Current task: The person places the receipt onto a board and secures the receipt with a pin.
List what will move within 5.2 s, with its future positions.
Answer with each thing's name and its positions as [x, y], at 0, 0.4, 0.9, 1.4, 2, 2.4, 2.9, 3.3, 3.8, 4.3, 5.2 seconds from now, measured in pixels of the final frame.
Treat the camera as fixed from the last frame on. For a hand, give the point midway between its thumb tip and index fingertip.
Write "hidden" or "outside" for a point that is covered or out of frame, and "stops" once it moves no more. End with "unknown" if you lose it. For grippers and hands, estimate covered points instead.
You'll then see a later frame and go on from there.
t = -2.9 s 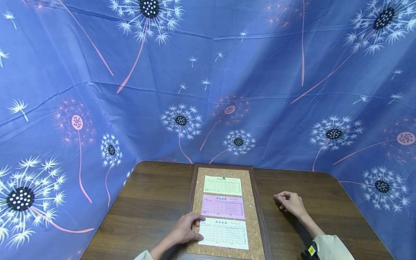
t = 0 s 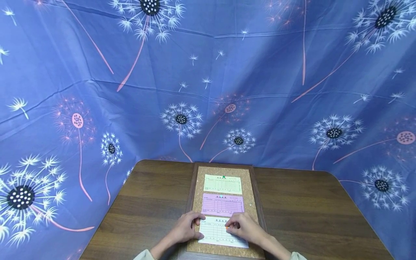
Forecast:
orange push pin: [228, 229] [227, 227] [227, 224] [225, 224] [226, 226] [225, 225] [225, 224] [224, 220] [221, 217] stops
right hand: [230, 232] [229, 230] [229, 229] [228, 229] [228, 230] [228, 229] [228, 226] [227, 223] stops

